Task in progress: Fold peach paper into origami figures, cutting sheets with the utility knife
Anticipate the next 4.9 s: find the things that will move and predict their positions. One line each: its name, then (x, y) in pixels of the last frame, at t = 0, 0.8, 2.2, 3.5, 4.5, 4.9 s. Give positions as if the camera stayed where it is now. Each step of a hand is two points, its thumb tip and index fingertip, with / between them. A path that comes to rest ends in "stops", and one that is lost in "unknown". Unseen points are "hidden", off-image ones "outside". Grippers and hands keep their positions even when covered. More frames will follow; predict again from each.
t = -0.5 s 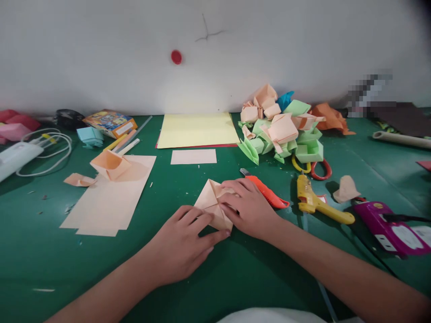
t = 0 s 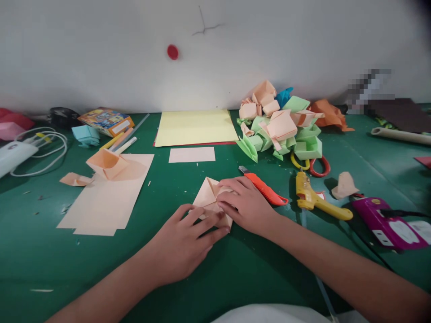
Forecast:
right hand: (221, 202)/(219, 204) (222, 200)/(217, 204) (232, 211)/(222, 194) (240, 194)/(231, 183) (242, 189)/(233, 182) (241, 188)/(235, 181)

